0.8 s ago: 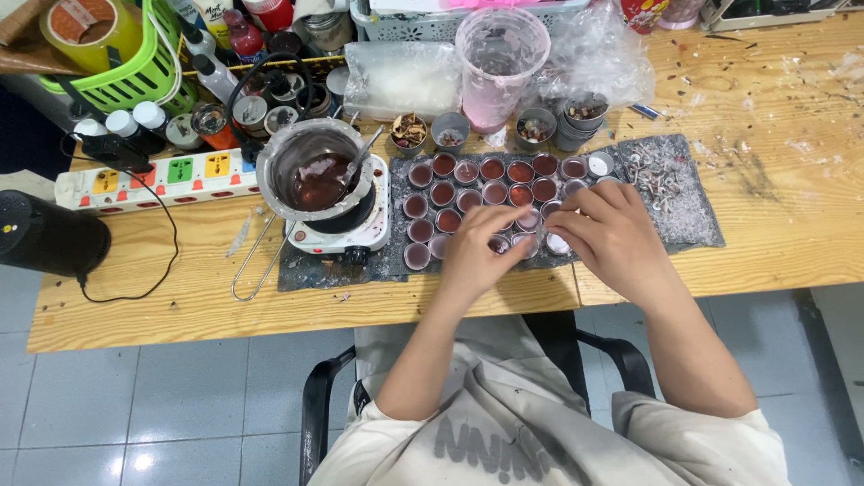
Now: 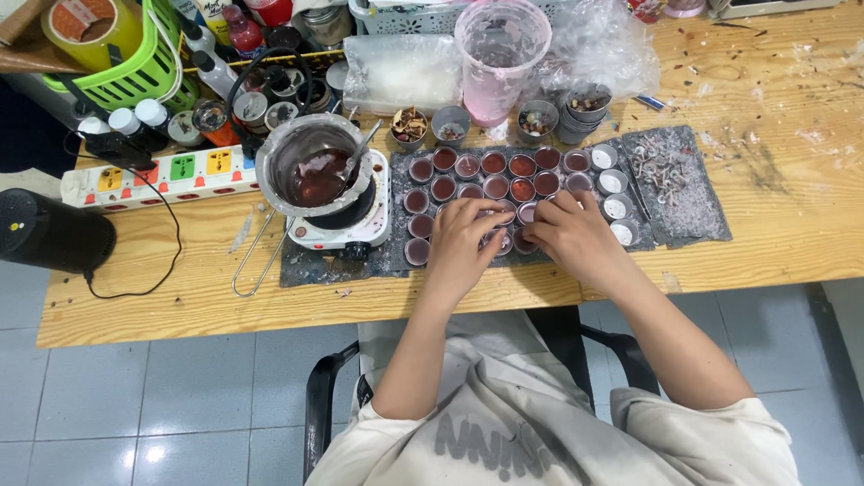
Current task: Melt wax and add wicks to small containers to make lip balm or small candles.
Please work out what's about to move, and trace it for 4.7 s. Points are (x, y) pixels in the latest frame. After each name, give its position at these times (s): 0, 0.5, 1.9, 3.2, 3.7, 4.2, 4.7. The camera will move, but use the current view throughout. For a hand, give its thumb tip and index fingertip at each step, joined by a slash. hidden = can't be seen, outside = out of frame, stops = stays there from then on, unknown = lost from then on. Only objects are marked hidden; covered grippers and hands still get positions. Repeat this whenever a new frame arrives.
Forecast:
small bunch of candle wicks: hidden hidden (680, 190) (496, 213) (521, 214) (537, 215) (540, 214)
short candle wick with metal tab: hidden hidden hidden hidden (477, 203) (490, 214) (491, 216)
left hand: (504, 236)/(510, 216) (551, 233)/(554, 210) (679, 216)/(661, 174) (484, 211)/(493, 208) (479, 211)/(476, 197) (484, 220)/(490, 209) (486, 226)/(482, 213)
right hand: (531, 245)/(531, 237) (692, 168)/(691, 167) (694, 189)/(697, 182) (502, 222)/(506, 213) (519, 208)/(526, 198) (500, 216)/(500, 209) (501, 220)/(499, 208)

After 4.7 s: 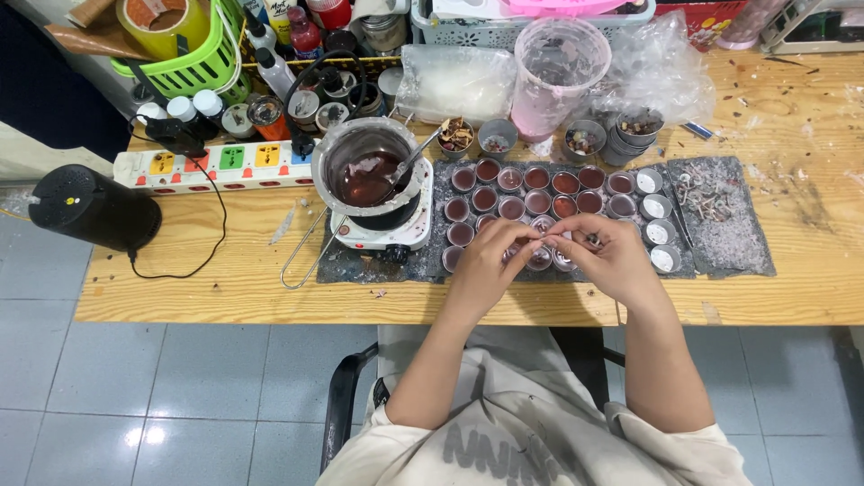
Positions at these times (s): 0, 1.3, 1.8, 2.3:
short candle wick with metal tab: (543, 238) (539, 237) (500, 192) (461, 172)
left hand: (538, 247)/(535, 234) (537, 250)/(532, 232) (510, 263)/(504, 249) (503, 266)/(498, 256)
right hand: (552, 243)/(550, 230) (552, 240)/(552, 230) (508, 199)/(511, 193) (467, 171)/(466, 164)

